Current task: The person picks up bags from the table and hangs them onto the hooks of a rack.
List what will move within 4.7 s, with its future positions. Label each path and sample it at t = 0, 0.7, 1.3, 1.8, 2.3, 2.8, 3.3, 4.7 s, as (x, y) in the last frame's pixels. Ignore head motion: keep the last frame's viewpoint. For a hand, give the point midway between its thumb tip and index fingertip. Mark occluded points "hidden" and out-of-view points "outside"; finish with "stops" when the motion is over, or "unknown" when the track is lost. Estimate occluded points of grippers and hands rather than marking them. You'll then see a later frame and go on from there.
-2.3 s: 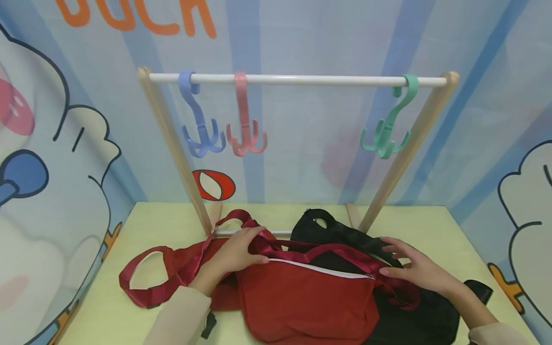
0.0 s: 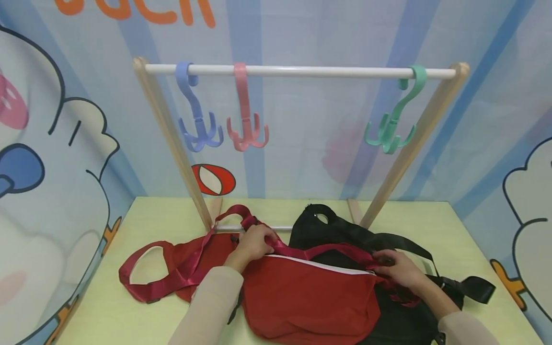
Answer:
red waist bag with white zipper: (309, 298) (307, 300) (307, 303) (307, 303) (307, 302) (306, 305) (306, 305) (310, 313)
left hand: (274, 240) (269, 229) (261, 228) (290, 240) (288, 240) (276, 225) (275, 227) (275, 219)
right hand: (365, 256) (369, 243) (371, 239) (361, 244) (373, 244) (370, 245) (368, 242) (356, 230)

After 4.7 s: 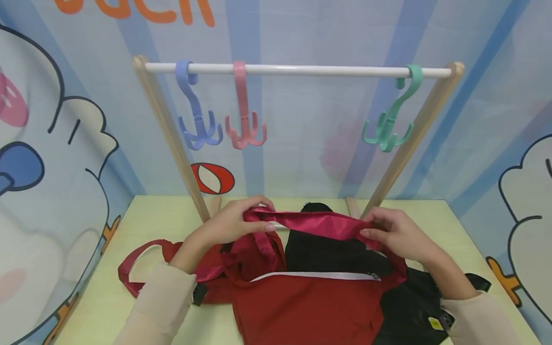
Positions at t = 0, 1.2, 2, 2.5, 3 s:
red waist bag with white zipper: (308, 309) (309, 308) (303, 305) (296, 298) (296, 297)
left hand: (274, 217) (275, 214) (259, 192) (254, 185) (254, 176)
right hand: (353, 228) (348, 221) (341, 204) (339, 198) (340, 194)

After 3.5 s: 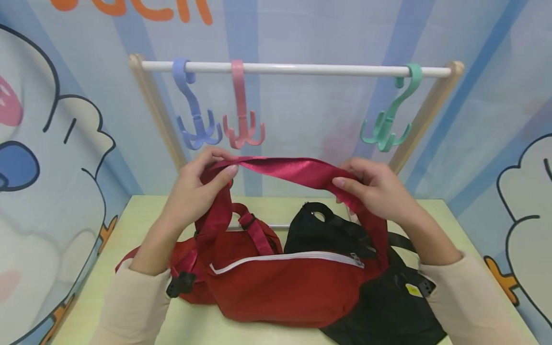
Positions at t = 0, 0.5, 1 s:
red waist bag with white zipper: (286, 288) (276, 278) (267, 268)
left hand: (238, 165) (220, 158) (208, 141)
right hand: (328, 184) (313, 177) (300, 163)

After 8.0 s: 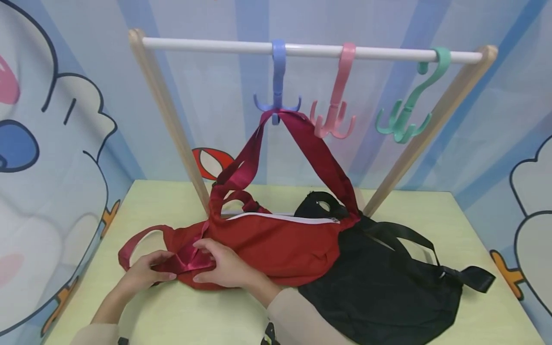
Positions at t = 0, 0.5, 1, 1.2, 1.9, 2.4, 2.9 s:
dark red waist bag: (194, 255) (193, 253) (198, 252) (198, 252) (202, 259) (200, 261) (199, 283)
left hand: (184, 258) (192, 269) (193, 271) (187, 266) (138, 246) (135, 229) (119, 190)
right hand: (199, 254) (202, 261) (211, 268) (205, 264) (210, 255) (193, 266) (158, 239)

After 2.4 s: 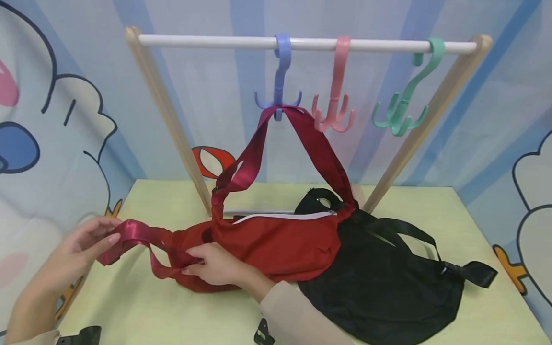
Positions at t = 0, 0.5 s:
dark red waist bag: (200, 259) (198, 281)
left hand: (136, 228) (119, 189)
right hand: (194, 264) (158, 237)

